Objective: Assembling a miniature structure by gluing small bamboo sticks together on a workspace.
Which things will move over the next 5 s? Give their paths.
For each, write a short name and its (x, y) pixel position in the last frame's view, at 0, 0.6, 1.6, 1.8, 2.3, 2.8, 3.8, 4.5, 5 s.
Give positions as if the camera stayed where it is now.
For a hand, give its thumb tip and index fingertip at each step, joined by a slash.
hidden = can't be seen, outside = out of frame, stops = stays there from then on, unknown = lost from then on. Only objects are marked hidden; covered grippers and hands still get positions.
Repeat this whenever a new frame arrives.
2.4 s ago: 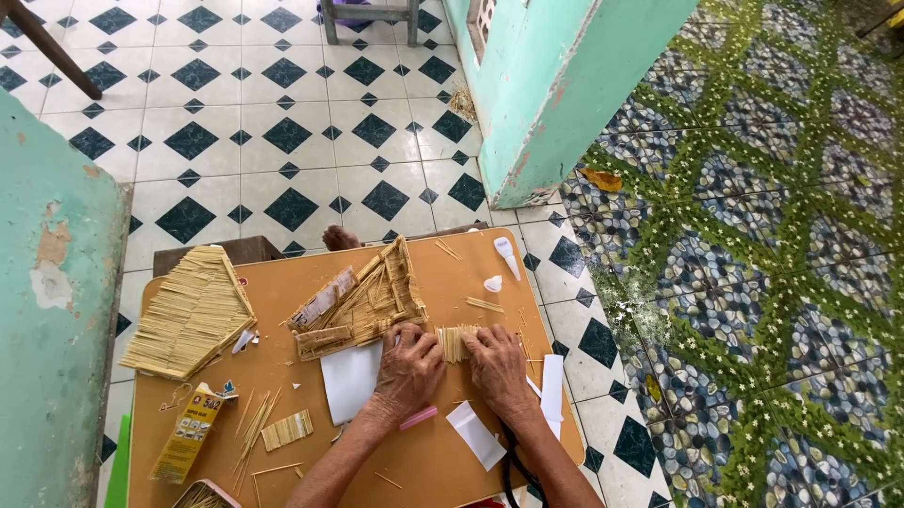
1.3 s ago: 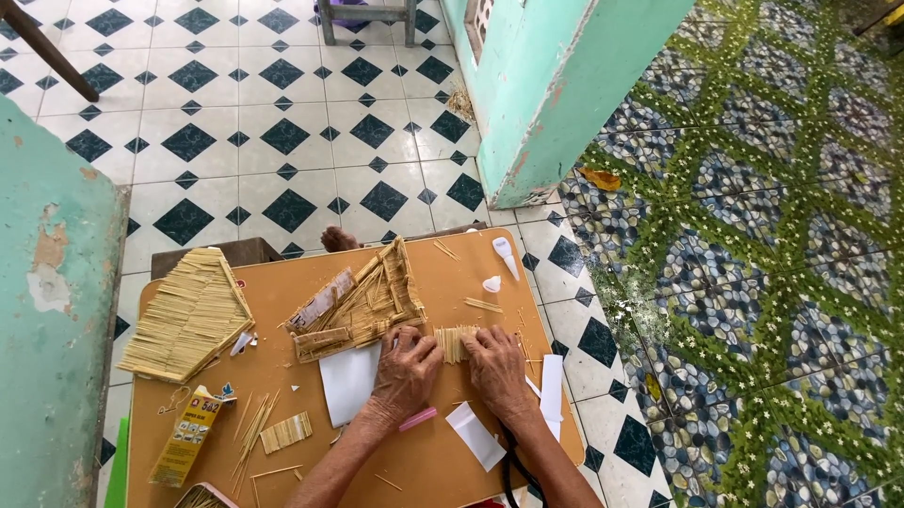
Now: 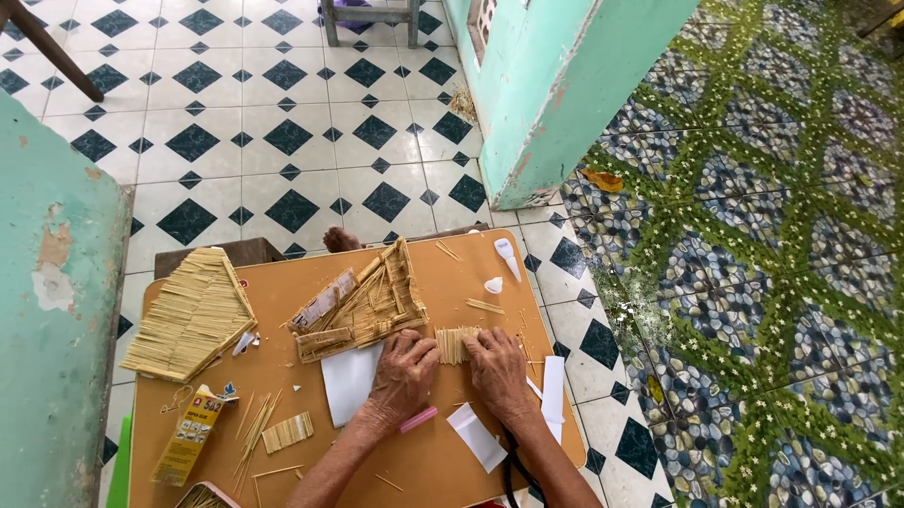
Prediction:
right hand: (475, 348)/(466, 338) (473, 348)/(466, 338) (478, 351)/(465, 343) (481, 351)/(466, 342) (481, 351)/(465, 343) (480, 349)/(465, 342) (503, 347)/(493, 334) (498, 353)/(484, 338) (487, 352)/(481, 342)

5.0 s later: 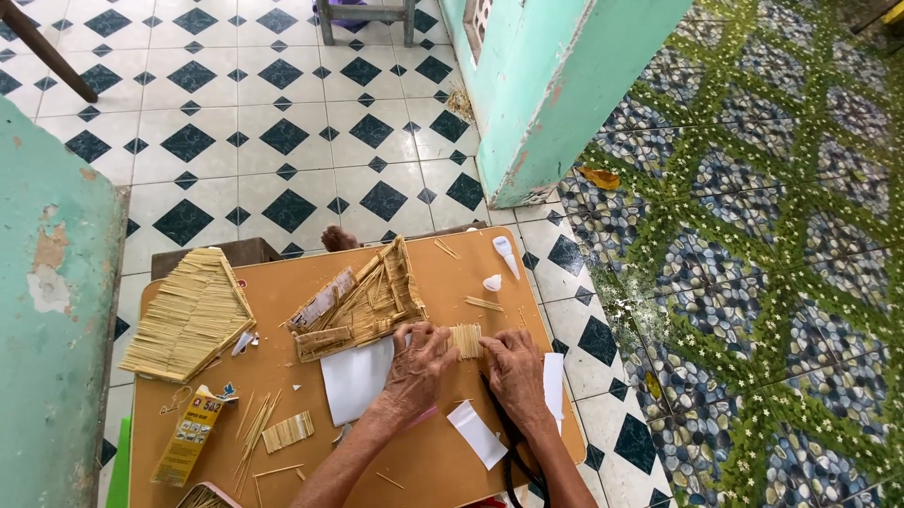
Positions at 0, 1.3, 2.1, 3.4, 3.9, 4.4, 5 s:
small white glue bottle: (493, 282) (491, 282) (528, 340) (497, 361) (502, 360) (514, 345) (509, 335)
left hand: (436, 366)/(455, 351) (357, 471)/(380, 455) (350, 473)/(372, 454) (492, 371)/(485, 340) (495, 366)/(492, 349) (463, 426)/(463, 415) (456, 443)/(466, 434)
right hand: (487, 349)/(481, 339) (487, 285)/(496, 277) (523, 347)/(521, 341) (496, 374)/(492, 365) (508, 369)/(505, 360) (524, 351)/(522, 342) (516, 336)/(512, 331)

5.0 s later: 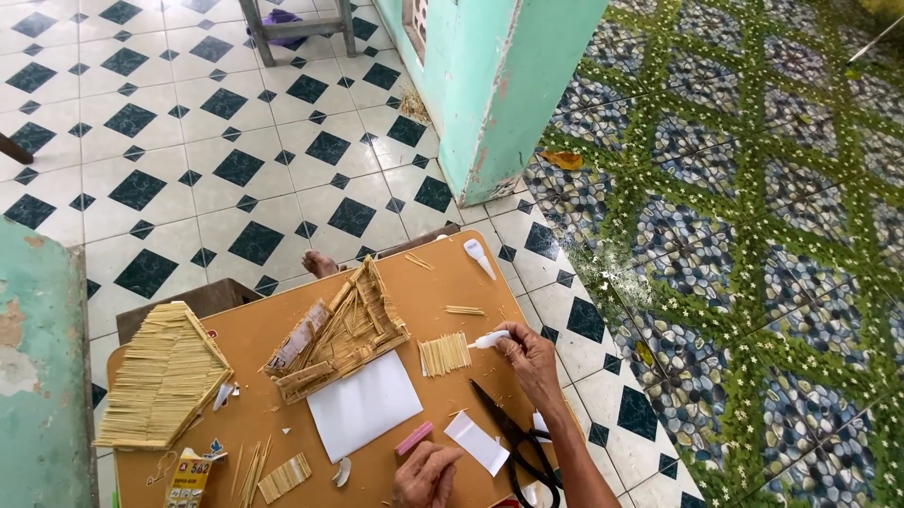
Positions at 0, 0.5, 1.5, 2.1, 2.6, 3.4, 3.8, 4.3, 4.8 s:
left hand: (453, 461)/(462, 450) (459, 462)/(465, 459) (458, 470)/(463, 461) (460, 471)/(464, 462) (459, 470)/(464, 460) (450, 470)/(468, 461) stops

